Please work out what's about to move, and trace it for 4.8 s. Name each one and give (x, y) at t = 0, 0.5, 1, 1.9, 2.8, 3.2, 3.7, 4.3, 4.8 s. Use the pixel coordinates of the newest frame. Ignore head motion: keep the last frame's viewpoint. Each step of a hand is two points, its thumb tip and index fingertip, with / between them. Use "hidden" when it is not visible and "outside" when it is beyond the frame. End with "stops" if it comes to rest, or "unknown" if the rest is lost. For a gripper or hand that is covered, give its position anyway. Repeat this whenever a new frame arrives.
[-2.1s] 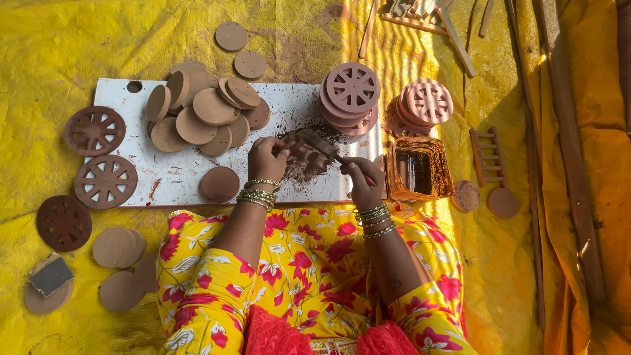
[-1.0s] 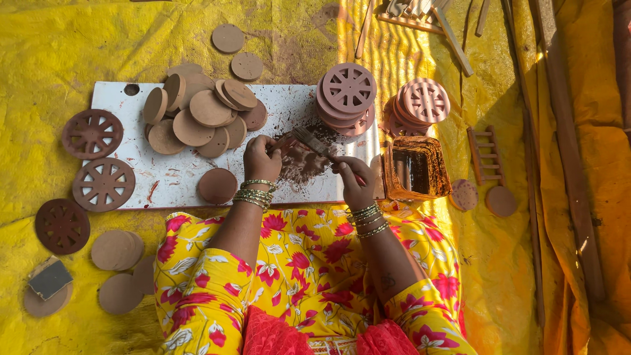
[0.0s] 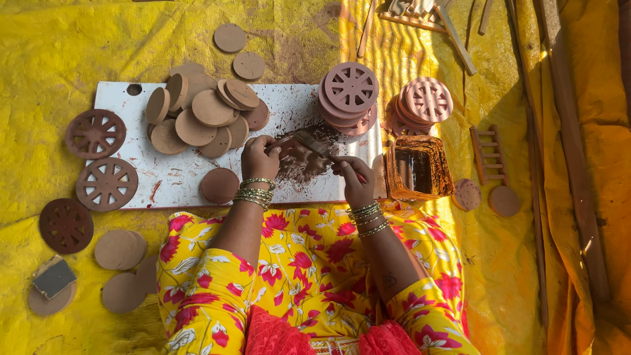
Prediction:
brown spoked toy wheel: (284, 144) (282, 149) (287, 144) (285, 145) (286, 147) (285, 147) (283, 150) (287, 145) (284, 159)
red-handled paintbrush: (328, 155) (323, 158) (337, 153) (330, 157) (335, 156) (329, 159) (320, 163) (336, 153) (315, 165)
right hand: (343, 164)/(336, 160) (339, 166)/(332, 163) (350, 161)/(343, 156) (346, 162)/(339, 158) (351, 161)/(344, 158) (347, 166)/(341, 164) (338, 169)/(332, 167) (350, 160)/(344, 157) (324, 179)/(322, 169)

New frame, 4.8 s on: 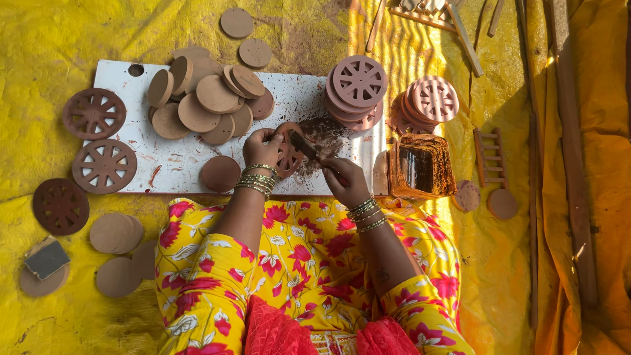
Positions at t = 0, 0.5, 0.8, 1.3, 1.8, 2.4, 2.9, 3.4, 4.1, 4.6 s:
red-handled paintbrush: (317, 158) (314, 157) (318, 158) (324, 157) (320, 156) (320, 157) (326, 159) (328, 162) (321, 164) (330, 159)
left hand: (280, 135)/(275, 135) (286, 145)/(287, 135) (283, 144)/(279, 133) (279, 141)/(277, 135) (283, 142)/(279, 130) (290, 145)/(289, 131) (289, 145)/(288, 131) (289, 147)/(288, 131) (287, 146)/(287, 131) (281, 144)/(277, 132)
right hand: (326, 172)/(325, 162) (318, 173)/(315, 163) (323, 173)/(322, 161) (330, 171)/(329, 159) (328, 169)/(326, 159) (325, 167)/(323, 157) (332, 166)/(330, 158) (335, 170)/(332, 163) (327, 174)/(324, 165) (341, 160)/(334, 159)

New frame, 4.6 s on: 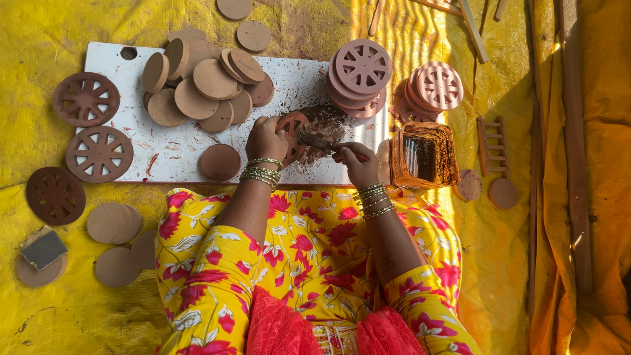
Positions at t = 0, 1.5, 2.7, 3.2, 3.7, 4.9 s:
red-handled paintbrush: (332, 147) (322, 155) stops
left hand: (282, 131)/(278, 118) (278, 128)/(275, 112) (272, 137)/(261, 108) (275, 142)/(263, 113) (274, 142)/(262, 113) (279, 142)/(275, 112)
right hand: (343, 148)/(336, 146) (329, 164)/(327, 156) (331, 162)/(329, 156) (325, 165)/(322, 157) (323, 163)/(321, 156) (328, 153)/(326, 154)

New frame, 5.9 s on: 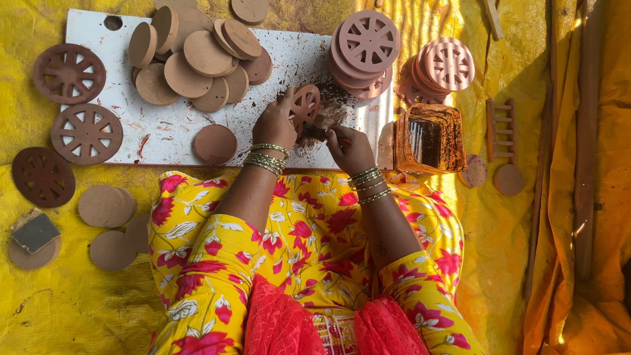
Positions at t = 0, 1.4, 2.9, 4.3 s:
brown spoked toy wheel: (303, 110) (295, 105) (284, 104) (285, 114)
red-handled paintbrush: (328, 136) (331, 131) (345, 140) (323, 139)
left hand: (286, 121)/(291, 87) (283, 119)/(274, 89) (269, 113)/(265, 85) (271, 118)/(260, 90)
right hand: (329, 132)/(329, 133) (335, 133)/(334, 130) (351, 139)/(348, 139) (326, 148)/(324, 140)

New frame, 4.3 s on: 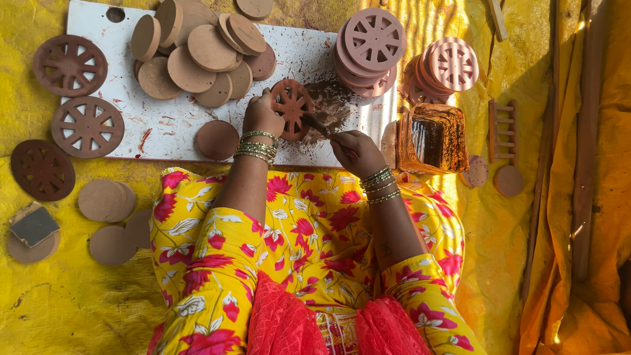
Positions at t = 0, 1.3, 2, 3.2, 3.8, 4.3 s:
brown spoked toy wheel: (291, 109) (291, 113) (291, 112) (300, 100) (296, 107) (299, 107)
left hand: (276, 114)/(266, 85) (278, 121)/(266, 92) (278, 122)/(269, 101) (301, 125)/(291, 104) (289, 109)/(285, 89) (285, 111)/(287, 88)
right hand: (333, 144)/(331, 137) (332, 147)/(328, 139) (335, 141)/(332, 133) (351, 121)/(339, 126) (346, 130)/(337, 131) (331, 136)/(326, 137)

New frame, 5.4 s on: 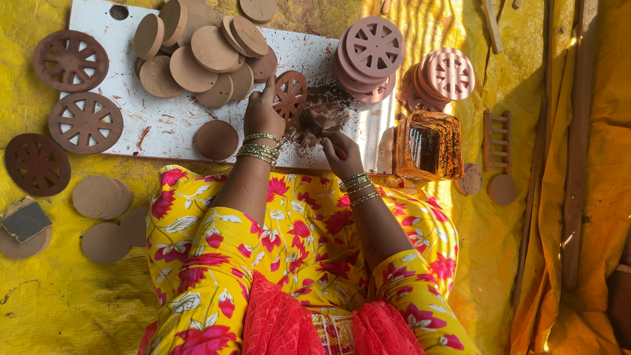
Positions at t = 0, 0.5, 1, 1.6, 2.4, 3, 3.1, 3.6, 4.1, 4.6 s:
brown spoked toy wheel: (289, 97) (289, 108) stops
left hand: (275, 115)/(271, 72) (279, 121)/(268, 84) (278, 121)/(266, 84) (279, 123)/(268, 84) (279, 124)/(267, 84) (280, 125)/(261, 86) (279, 125)/(262, 87) (280, 127)/(264, 88) (277, 123)/(263, 84) (279, 122)/(269, 93)

